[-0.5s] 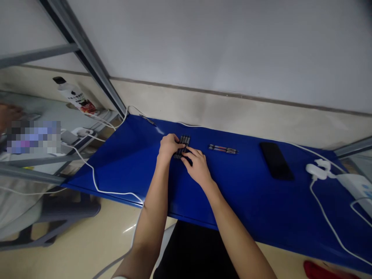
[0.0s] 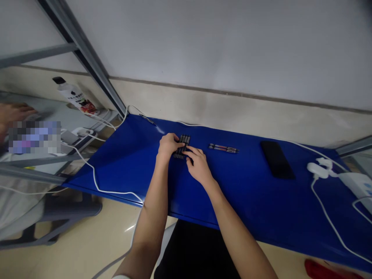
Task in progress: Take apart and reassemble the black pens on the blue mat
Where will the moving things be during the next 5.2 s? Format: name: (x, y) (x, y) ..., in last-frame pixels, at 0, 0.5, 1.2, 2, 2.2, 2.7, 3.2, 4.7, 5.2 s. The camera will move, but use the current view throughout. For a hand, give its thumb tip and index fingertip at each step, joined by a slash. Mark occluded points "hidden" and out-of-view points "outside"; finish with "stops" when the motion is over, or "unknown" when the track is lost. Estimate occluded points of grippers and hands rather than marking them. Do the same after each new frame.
black pen: (223, 150) (223, 150) (223, 150) (225, 156) (225, 155) (226, 155) (226, 154) (228, 152) (249, 150)
left hand: (184, 144)/(178, 141) (181, 136)/(177, 140) (183, 129)/(181, 134) (223, 159)/(222, 154) (224, 156)/(221, 155) (225, 156)/(224, 154) (225, 153)/(223, 153) (224, 153)/(220, 153) (219, 148)/(216, 151)
right hand: (189, 158)/(181, 152) (189, 157)/(182, 152) (201, 147)/(196, 142) (231, 156)/(228, 155) (231, 157)/(228, 155) (230, 158)/(225, 157) (231, 155)/(231, 155) (234, 153)/(233, 146) (251, 148)/(250, 147)

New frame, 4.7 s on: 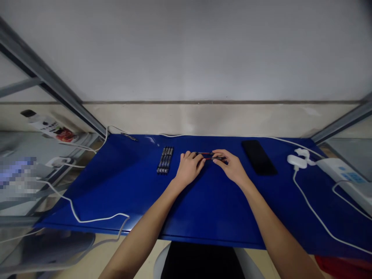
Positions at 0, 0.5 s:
black pen: (210, 158) (230, 152)
right hand: (214, 159)/(213, 152) (230, 150)/(230, 150)

